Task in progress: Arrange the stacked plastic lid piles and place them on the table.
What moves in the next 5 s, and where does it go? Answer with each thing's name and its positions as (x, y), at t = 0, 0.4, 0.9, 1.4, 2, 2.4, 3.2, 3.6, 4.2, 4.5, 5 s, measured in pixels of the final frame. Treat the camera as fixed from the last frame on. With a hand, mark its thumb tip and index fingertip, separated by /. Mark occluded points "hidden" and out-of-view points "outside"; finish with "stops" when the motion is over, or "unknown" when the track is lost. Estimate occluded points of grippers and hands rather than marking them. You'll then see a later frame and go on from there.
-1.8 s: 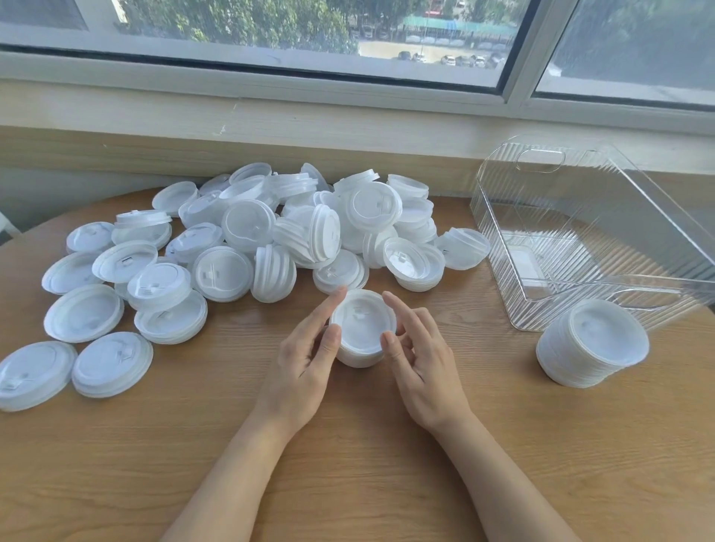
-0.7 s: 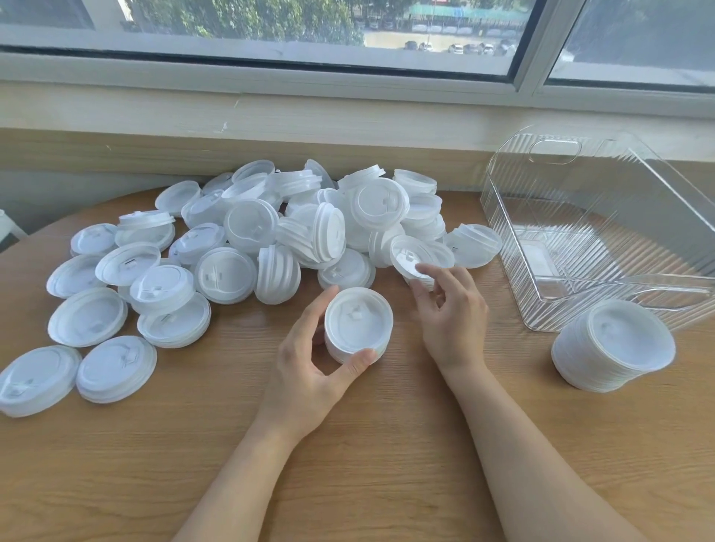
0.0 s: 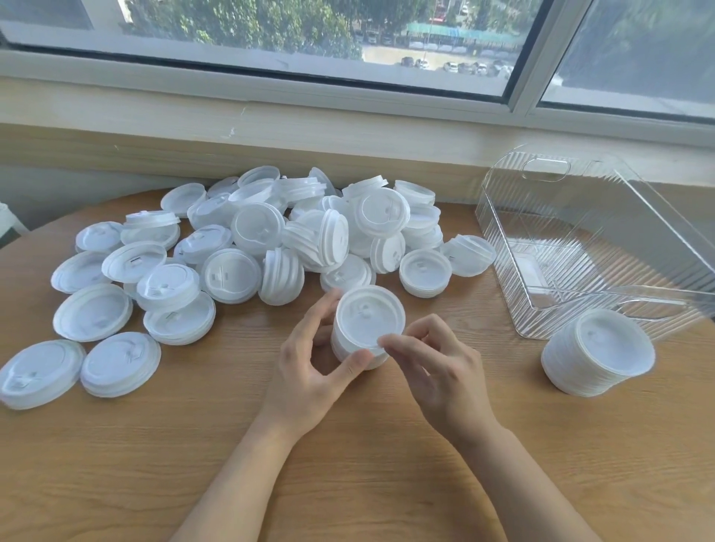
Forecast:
white plastic cup lid: (370, 316) (368, 323) (369, 326) (362, 322) (362, 323) (358, 332) hidden hidden hidden hidden hidden
white plastic cup lid: (425, 270) (425, 270) (425, 270) (428, 269) (419, 290) (381, 299) (359, 328) (363, 326) (360, 325) (357, 326) (349, 334)
white plastic cup lid: hidden hidden hidden hidden (411, 301) (414, 298) (414, 298) (414, 298) (418, 300) (416, 303) (382, 299)
left hand: (377, 353)/(347, 291) (357, 335)/(353, 296) (361, 338)/(352, 296) (380, 359)/(346, 295) (380, 361)/(348, 296) (383, 365)/(349, 295) (361, 339)/(351, 297) (380, 354)/(349, 293) (380, 365)/(346, 296) stops
right hand: (395, 341)/(388, 336) (393, 326)/(391, 292) (390, 330)/(393, 296) (430, 293)/(433, 274) (435, 293)/(433, 298) (408, 318)/(404, 322) (383, 334)/(386, 298) (383, 333)/(386, 296) (414, 324)/(414, 325) (423, 319)/(421, 327) (405, 322)/(404, 326)

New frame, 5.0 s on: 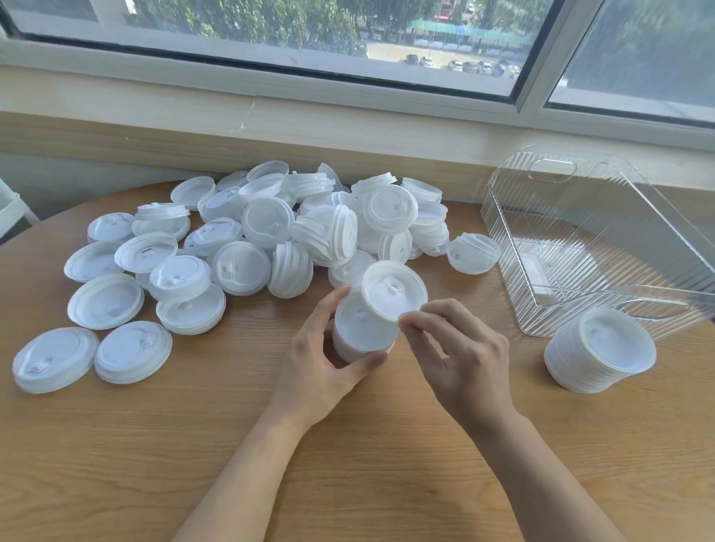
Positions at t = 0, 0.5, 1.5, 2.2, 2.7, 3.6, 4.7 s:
stack of white plastic lids: (364, 329) (365, 329) (368, 327) (335, 331) (311, 320) (311, 322) (323, 344)
white plastic cup lid: (393, 292) (370, 313) (372, 316) (338, 324) (309, 309) (309, 310) hidden
white plastic cup lid: hidden hidden hidden (346, 233) (341, 230) (344, 245) (322, 330)
left hand: (391, 359)/(354, 288) (392, 363)/(355, 286) (344, 320)/(356, 291) (364, 363)/(325, 294) (338, 348)/(295, 282) (343, 352)/(301, 284) (304, 334)/(296, 287)
right hand: (413, 316)/(411, 319) (393, 337)/(390, 329) (393, 323)/(393, 289) (361, 330)/(362, 290) (340, 271)/(347, 202) (356, 264)/(357, 253) (374, 327)/(353, 299)

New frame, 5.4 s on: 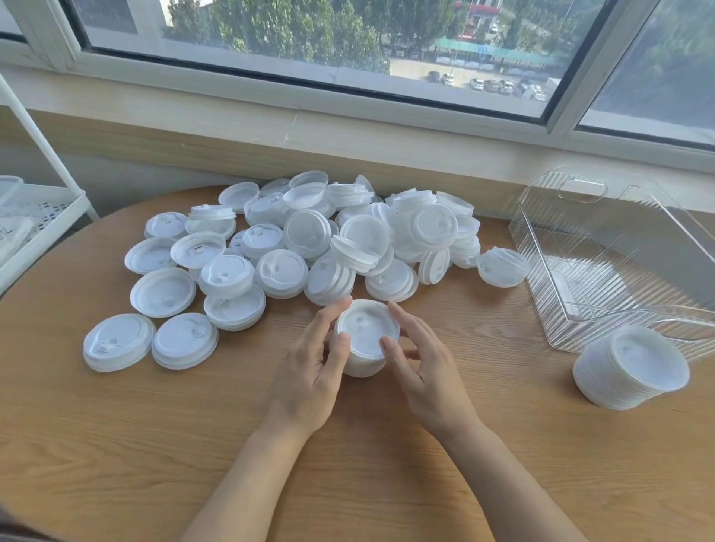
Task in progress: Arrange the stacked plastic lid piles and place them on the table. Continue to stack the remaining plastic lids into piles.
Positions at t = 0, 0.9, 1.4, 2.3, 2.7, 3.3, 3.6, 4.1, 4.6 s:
stack of white plastic lids: (364, 339) (344, 327) (350, 335) (351, 334) (357, 335) (506, 370) (554, 363) (592, 364) (608, 363)
stack of white plastic lids: (629, 368) (629, 368) (629, 368) (629, 368) (629, 368) (629, 368) (638, 369) (681, 377) outside
white plastic cup lid: (366, 329) (346, 315) (352, 328) hidden hidden hidden hidden hidden hidden
white plastic cup lid: (364, 237) (362, 237) (363, 292) (355, 322) (365, 326) (526, 363) (578, 357) (614, 357) (630, 356)
left hand: (345, 331)/(350, 302) (365, 344)/(328, 291) (376, 353)/(339, 295) (348, 331)/(337, 294) (375, 360)/(342, 293) (529, 416)/(494, 325) (570, 406)/(544, 335) (590, 398)/(571, 344) (601, 401)/(571, 337)
right hand: (384, 338)/(388, 303) (370, 261)/(367, 260) (393, 315)/(389, 312) (378, 324)/(376, 291) (388, 330)/(385, 291) (560, 379)/(544, 351) (608, 408)/(605, 389) (656, 418)/(648, 405) (649, 418)/(644, 404)

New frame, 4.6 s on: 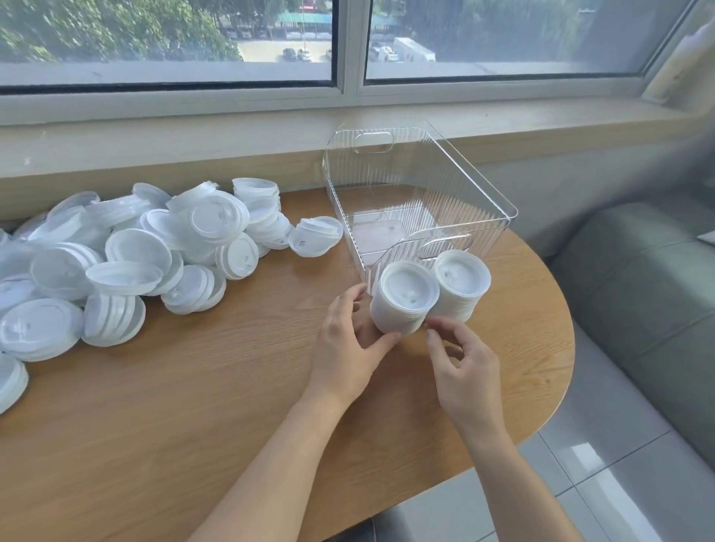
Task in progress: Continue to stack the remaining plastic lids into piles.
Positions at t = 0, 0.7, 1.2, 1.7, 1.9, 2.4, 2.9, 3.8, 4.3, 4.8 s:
stack of white plastic lids: (458, 286) (294, 329) stops
white plastic cup lid: (124, 277) (124, 277) (124, 277) (130, 272) (130, 276) (140, 376) (140, 381) (138, 387) stops
white plastic cup lid: (139, 251) (139, 251) (139, 251) (139, 251) (139, 251) (139, 251) (139, 251) (140, 255) (145, 252) (160, 365)
left hand: (399, 334)/(365, 286) (199, 360)/(146, 312) (126, 366)/(63, 324) (126, 349)/(73, 312) (125, 350)/(72, 312) (137, 412)/(75, 355) (144, 418)/(86, 357) (168, 413)/(101, 337) (170, 415)/(105, 340) (162, 418)/(100, 344)
right hand: (433, 333)/(425, 324) (218, 340)/(225, 305) (139, 335)/(136, 304) (144, 293)/(140, 289) (145, 296)/(141, 296) (171, 389)/(162, 388) (172, 392)/(154, 390) (158, 239)/(167, 229) (172, 242)/(179, 252) (182, 352)/(190, 366)

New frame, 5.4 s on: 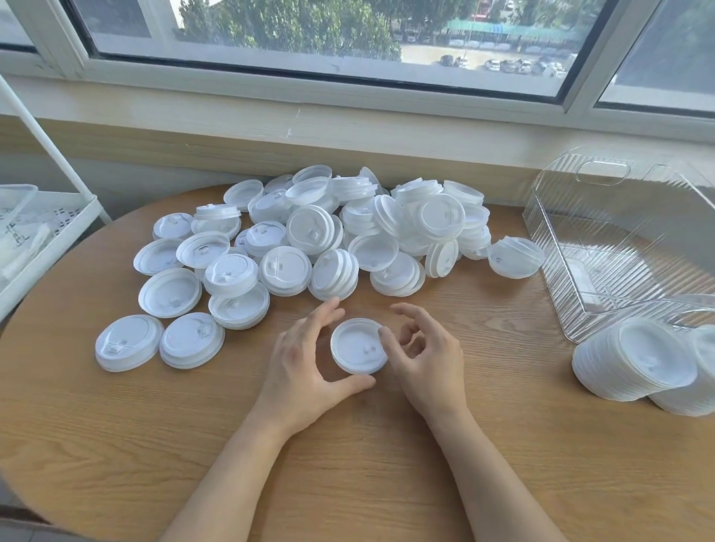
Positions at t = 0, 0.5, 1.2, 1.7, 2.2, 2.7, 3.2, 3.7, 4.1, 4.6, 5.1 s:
white plastic cup lid: (372, 251) (372, 251) (372, 251) (373, 306) (359, 337) (360, 339) (350, 334) (351, 331) (352, 331) (352, 333) (351, 338)
nested white plastic lids: (395, 274) (395, 274) (395, 274) (395, 274) (395, 274) (395, 274) (395, 274) (394, 274) (392, 275) (404, 297) (394, 320)
left hand: (371, 382)/(339, 301) (372, 376)/(337, 299) (367, 370)/(333, 295) (368, 371)/(330, 296) (369, 370)/(332, 296) (367, 359)/(345, 315) (366, 359)/(337, 307) (366, 359)/(336, 307) (368, 359)/(337, 307) (369, 361)/(339, 308) (370, 368)/(341, 310)
right hand: (381, 331)/(389, 316) (373, 326)/(376, 313) (396, 261)/(388, 256) (399, 334)/(395, 329) (389, 360)/(379, 354) (385, 344)/(385, 315) (397, 316)/(410, 290) (376, 297)/(420, 256) (372, 299)/(415, 257) (384, 325)/(429, 276) (397, 348)/(394, 337)

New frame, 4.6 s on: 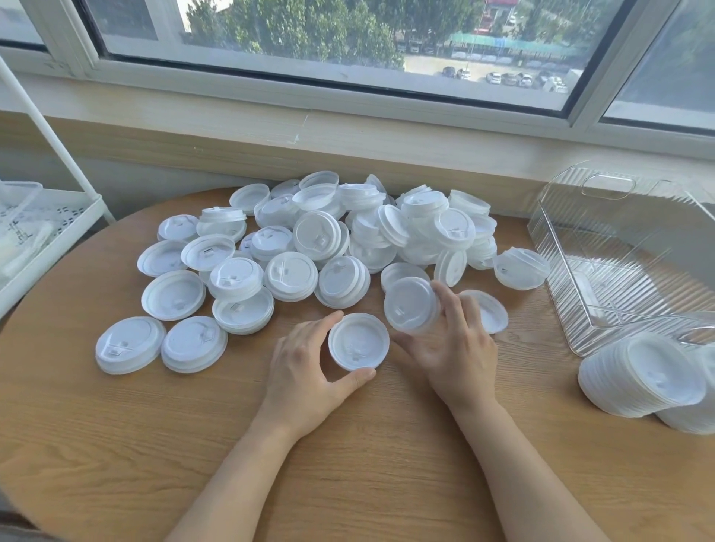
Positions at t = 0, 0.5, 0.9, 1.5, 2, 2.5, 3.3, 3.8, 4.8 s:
nested white plastic lids: (411, 305) (402, 330) (368, 345) (366, 350) (361, 343) (361, 343) hidden hidden hidden
white plastic cup lid: (403, 276) (403, 276) (403, 276) (403, 276) (404, 283) (406, 290) (370, 338) (367, 343) (370, 344)
right hand: (390, 333)/(435, 285) (403, 356)/(400, 345) (387, 366)/(383, 362) (384, 354)/(384, 323) (415, 309)/(418, 289) (411, 306)/(412, 307) (391, 362)/(388, 358) (388, 350)/(392, 314) (473, 343)/(484, 325)

